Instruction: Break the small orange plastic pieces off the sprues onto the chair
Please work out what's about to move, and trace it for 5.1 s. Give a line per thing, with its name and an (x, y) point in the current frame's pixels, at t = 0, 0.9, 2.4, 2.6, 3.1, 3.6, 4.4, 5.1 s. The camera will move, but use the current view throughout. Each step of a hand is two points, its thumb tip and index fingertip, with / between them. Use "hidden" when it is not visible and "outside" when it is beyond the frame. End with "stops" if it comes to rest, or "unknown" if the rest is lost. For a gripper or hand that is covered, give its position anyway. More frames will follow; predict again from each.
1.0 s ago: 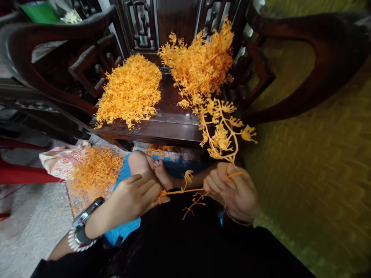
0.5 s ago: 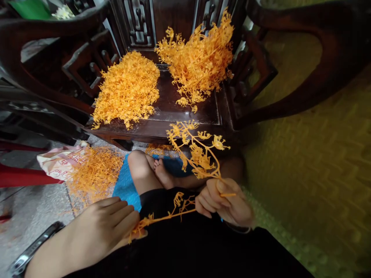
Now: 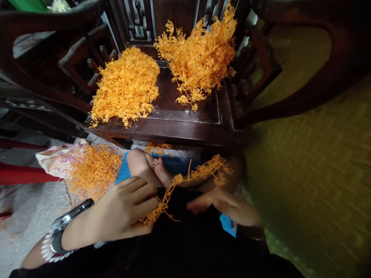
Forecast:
orange plastic branching sprue: (183, 181) (183, 194) (187, 191) (189, 201) (179, 203) (183, 208) (191, 171) (189, 171)
left hand: (157, 217)/(151, 211) (162, 189)/(170, 173) (176, 197)/(176, 198) (171, 212)/(174, 207) (176, 214)/(166, 217) (162, 223)/(152, 237) (102, 90)/(105, 94) (151, 140)/(147, 146)
right hand: (216, 205)/(194, 212) (174, 184)/(180, 196) (174, 188)/(187, 193) (170, 197)/(177, 199) (166, 201)/(187, 199) (175, 209)/(195, 208) (189, 164)/(204, 172) (187, 163)/(201, 174)

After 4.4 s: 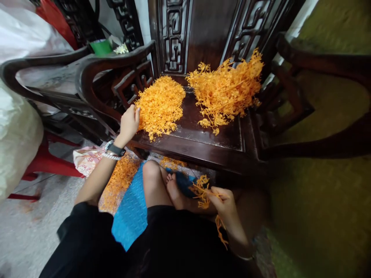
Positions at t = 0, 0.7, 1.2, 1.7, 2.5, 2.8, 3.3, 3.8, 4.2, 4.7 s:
orange plastic branching sprue: (208, 197) (205, 196) (199, 180) (199, 182) (194, 201) (190, 186) (193, 192) (176, 211) (184, 208) (210, 193)
left hand: (139, 109)/(139, 113) (169, 157)/(164, 161) unknown
right hand: (206, 189)/(222, 202) (205, 187)/(218, 202) (196, 172)/(207, 187) (195, 175)/(206, 187) (188, 182)/(196, 194) (192, 171)/(191, 185) (189, 180)/(192, 193) (176, 198)/(188, 217) (190, 202)/(203, 222) (213, 182)/(213, 202)

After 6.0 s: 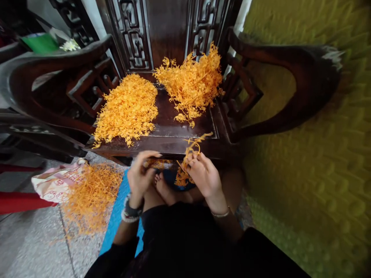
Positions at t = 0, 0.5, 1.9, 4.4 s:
orange plastic branching sprue: (189, 161) (182, 175) (169, 240) (178, 182)
left hand: (154, 163)/(156, 153) (189, 193)/(189, 196) (139, 260)/(130, 274) (83, 126)/(80, 134)
right hand: (199, 151)/(196, 157) (195, 160)/(193, 169) (192, 236)/(210, 241) (181, 185)/(184, 197)

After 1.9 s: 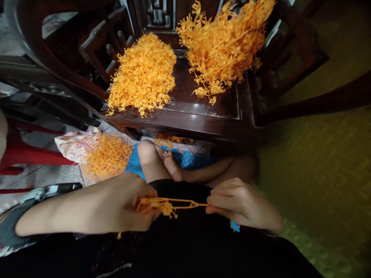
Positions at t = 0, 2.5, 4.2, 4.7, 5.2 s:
orange plastic branching sprue: (183, 205) (192, 158) (189, 215) (186, 213) (199, 171)
left hand: (154, 214)/(146, 223) (101, 81)/(97, 93) unknown
right hand: (205, 205)/(222, 213) (196, 160)/(196, 173) (194, 216)/(199, 219) (200, 216)/(204, 225) (209, 171)/(209, 185)

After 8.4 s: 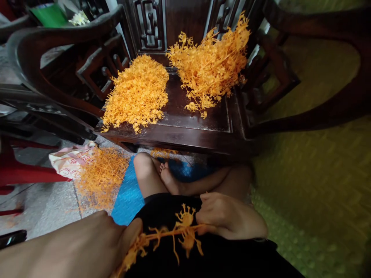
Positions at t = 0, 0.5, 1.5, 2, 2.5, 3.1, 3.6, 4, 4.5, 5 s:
orange plastic branching sprue: (183, 230) (211, 164) (216, 141) (202, 147) (185, 185) (182, 221) (212, 167) (205, 153) (199, 155) (193, 171)
right hand: (197, 230)/(207, 233) (219, 165)/(220, 180) (213, 139)/(206, 153) (195, 146)/(191, 157) (184, 186)/(185, 196) (188, 223)/(197, 232) (209, 166)/(208, 180) (210, 144)/(195, 152) (198, 145)/(187, 135) (194, 150)/(183, 153)

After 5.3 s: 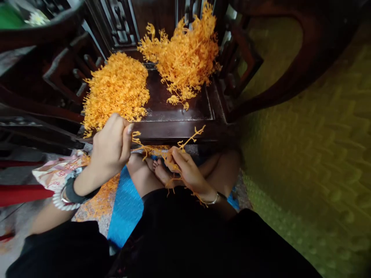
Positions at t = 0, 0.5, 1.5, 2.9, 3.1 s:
orange plastic branching sprue: (173, 158) (171, 173) (179, 162) hidden hidden
left hand: (130, 126)/(130, 136) (79, 101)/(98, 117) (113, 95)/(90, 86) (81, 184)/(79, 188) (87, 189)/(85, 196)
right hand: (176, 147)/(171, 162) (173, 171)/(170, 187) (175, 155)/(174, 168) (170, 161)/(170, 165) (167, 159)/(168, 158)

